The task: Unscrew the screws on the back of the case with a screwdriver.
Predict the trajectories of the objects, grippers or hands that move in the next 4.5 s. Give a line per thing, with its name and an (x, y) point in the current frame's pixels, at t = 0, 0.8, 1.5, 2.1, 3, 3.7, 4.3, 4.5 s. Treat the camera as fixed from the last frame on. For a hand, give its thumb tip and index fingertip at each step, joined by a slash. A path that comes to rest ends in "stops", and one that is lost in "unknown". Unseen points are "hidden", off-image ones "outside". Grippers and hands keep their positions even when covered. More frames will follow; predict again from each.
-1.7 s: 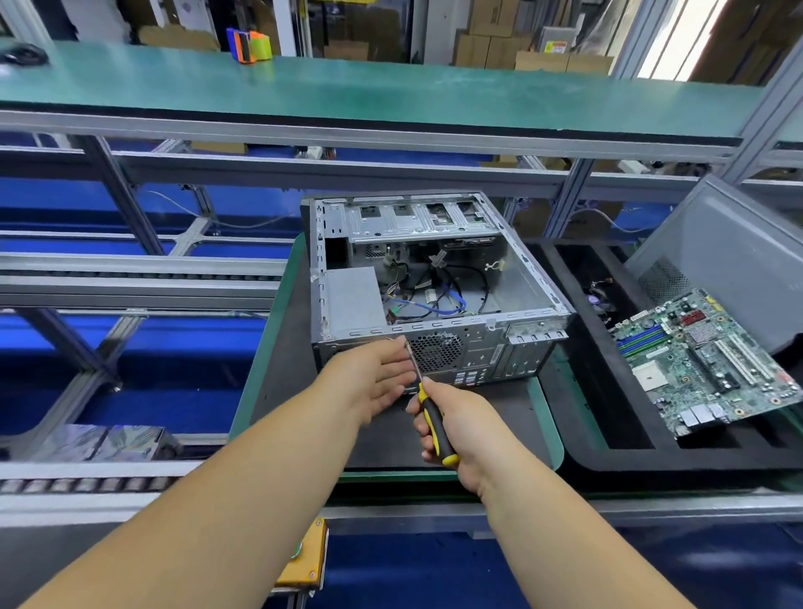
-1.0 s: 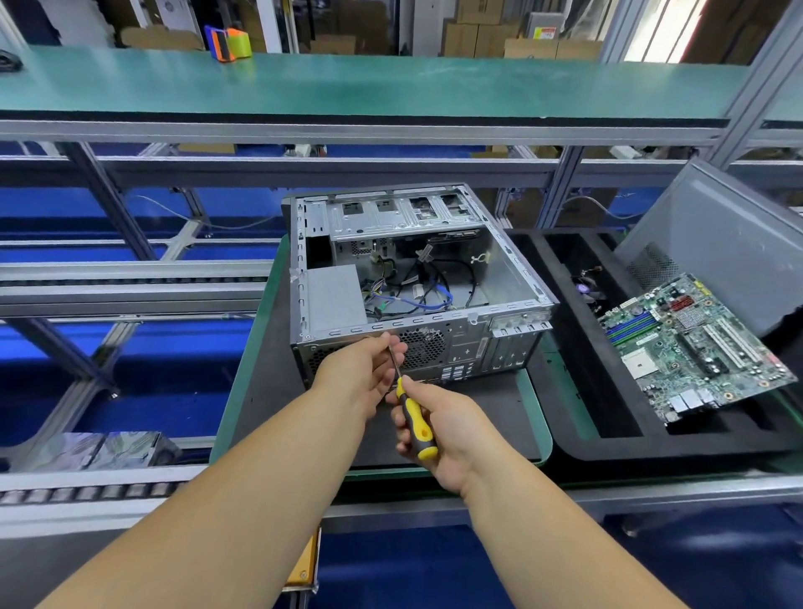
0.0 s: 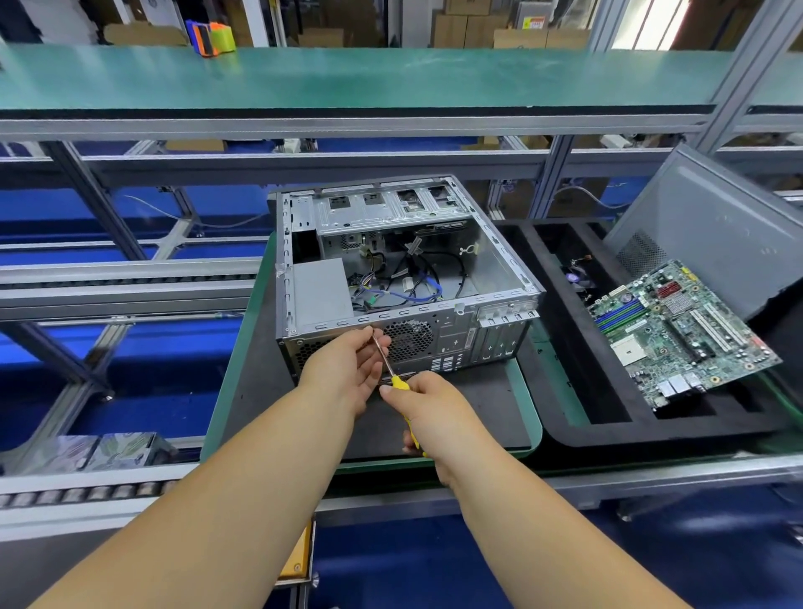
yellow and black screwdriver: (399, 384) (440, 357) (515, 336) (620, 358) (536, 309) (445, 366) (407, 411) (394, 410)
left hand: (372, 332)/(384, 332) (373, 333)/(384, 334) (477, 335)/(485, 342) (499, 296)/(514, 301) (401, 304)/(399, 315) (401, 307)/(373, 321) stops
right hand: (383, 380)/(396, 393) (419, 363)/(423, 376) (482, 339)/(482, 337) (596, 362)/(590, 352) (509, 318)/(501, 317) (429, 379)/(428, 386) (402, 410)/(392, 420) (390, 405)/(380, 412)

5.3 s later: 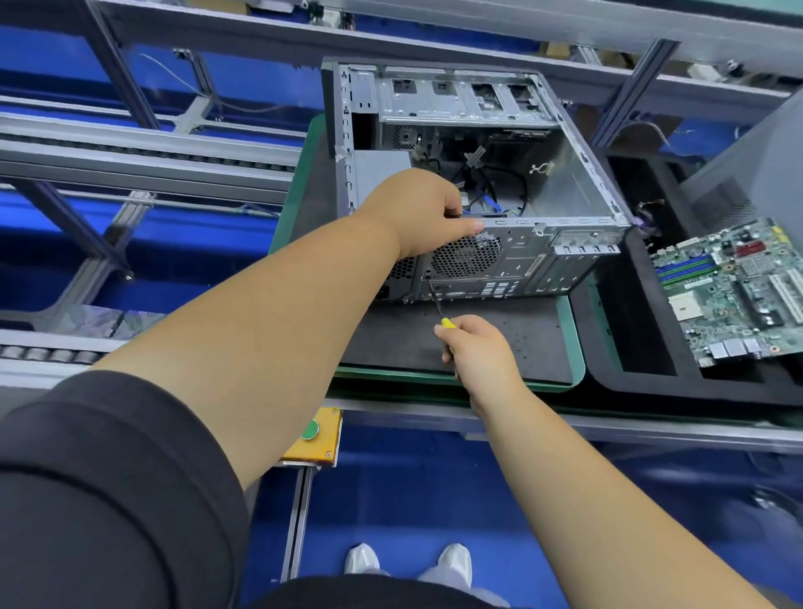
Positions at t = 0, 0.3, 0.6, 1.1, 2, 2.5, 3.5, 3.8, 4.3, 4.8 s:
yellow and black screwdriver: (448, 326) (448, 331) (447, 340) (446, 337) (435, 337) (439, 331) (438, 337) (440, 329) (440, 336) (440, 326)
right hand: (441, 325)/(438, 339) (437, 327)/(435, 327) (433, 321)/(426, 335) (441, 318)/(424, 335) (436, 331)/(414, 332) (429, 329)/(419, 322) (420, 325)/(420, 344) (424, 327)/(450, 342) (440, 318)/(423, 336) (436, 323)/(429, 348)

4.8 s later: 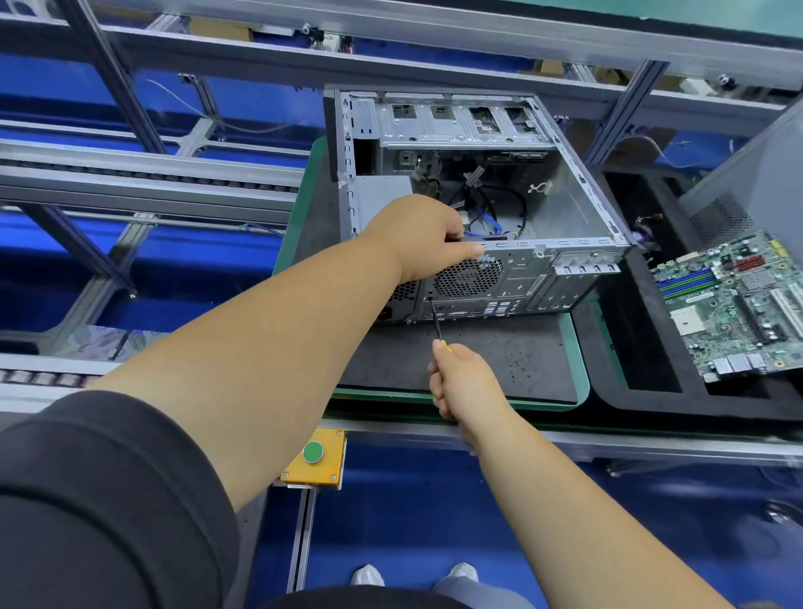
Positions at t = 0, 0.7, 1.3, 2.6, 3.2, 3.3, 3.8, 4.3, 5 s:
left hand: (478, 240)/(443, 249) (479, 241)/(444, 248) (488, 279)/(443, 250) (480, 269)/(442, 251) stops

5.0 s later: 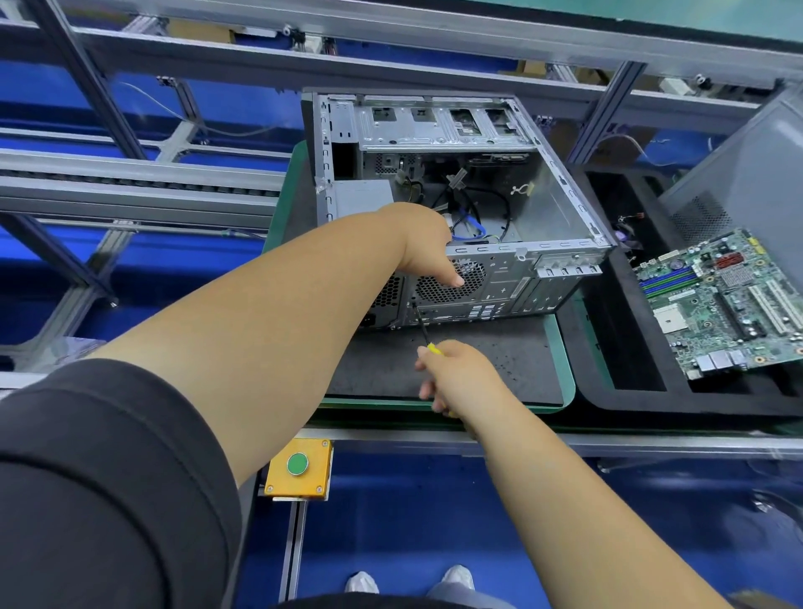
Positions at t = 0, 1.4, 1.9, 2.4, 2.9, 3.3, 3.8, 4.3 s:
yellow and black screwdriver: (433, 350) (438, 360) (434, 354) (436, 366) (428, 363) (427, 368) stops
right hand: (423, 345)/(422, 368) (438, 346)/(418, 367) (431, 349)/(439, 380) (429, 341)/(414, 377) (417, 353)/(416, 380) (424, 343)/(416, 376) (404, 351)/(404, 363) (406, 345)/(398, 368)

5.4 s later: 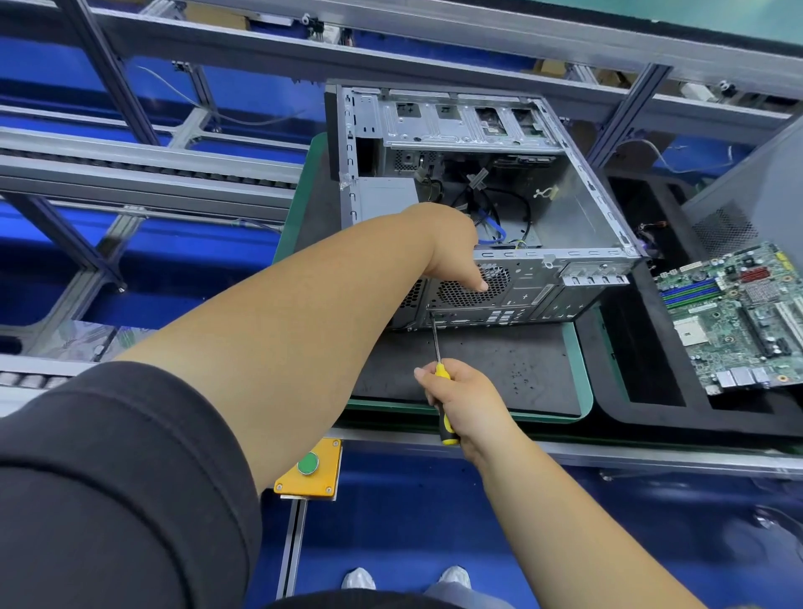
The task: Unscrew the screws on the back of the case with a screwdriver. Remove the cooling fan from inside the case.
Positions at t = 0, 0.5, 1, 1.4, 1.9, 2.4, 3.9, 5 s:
yellow and black screwdriver: (442, 375) (466, 375) (557, 353) (667, 327) (764, 309) (781, 341) (678, 349) (678, 349)
left hand: (485, 279)/(449, 257) (484, 281)/(445, 262) (490, 240)/(456, 260) (503, 228)/(476, 253) (772, 220)/(765, 233) (734, 271)/(743, 279) (738, 212)/(754, 216) (455, 151)/(456, 152)
right hand: (419, 367)/(421, 383) (451, 372)/(438, 375) (540, 349)/(527, 354) (642, 322)/(626, 329) (732, 307)/(730, 315) (753, 339)/(754, 351) (702, 280)/(702, 279) (514, 251)/(525, 253)

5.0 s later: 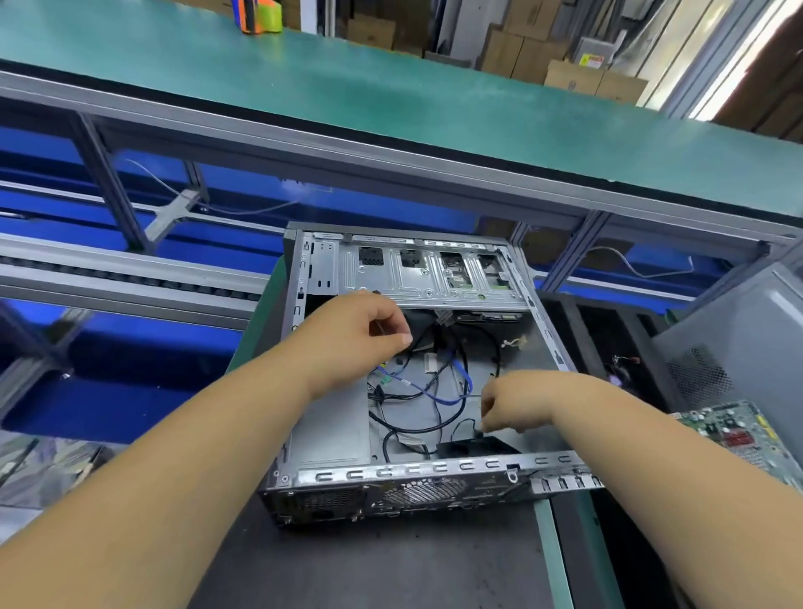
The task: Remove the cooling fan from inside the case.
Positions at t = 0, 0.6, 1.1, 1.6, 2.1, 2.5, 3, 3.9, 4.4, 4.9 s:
yellow and black screwdriver: (669, 534) (669, 534) (669, 534) (669, 534) (669, 534) (669, 534) (669, 534) (669, 534) (673, 548) (680, 455)
black cooling fan: (477, 447) (483, 445) (545, 357) (643, 326) (688, 367) (698, 404) (663, 369) (648, 389) stops
left hand: (407, 338)/(408, 341) (419, 343)/(418, 347) (480, 310)/(466, 324) (655, 287)/(609, 286) (701, 359)/(708, 335) (703, 382)/(713, 374) (643, 346)/(637, 331) (638, 370)/(647, 358) (657, 418)/(679, 416) (525, 442)/(541, 439)
right hand: (478, 427)/(492, 423) (456, 447)/(480, 448) (548, 349)/(517, 353) (671, 330)/(628, 274) (782, 342)/(727, 310) (721, 394)/(707, 362) (677, 358)/(699, 358) (656, 390)/(659, 375) (653, 539)/(666, 510) (673, 453)/(673, 452)

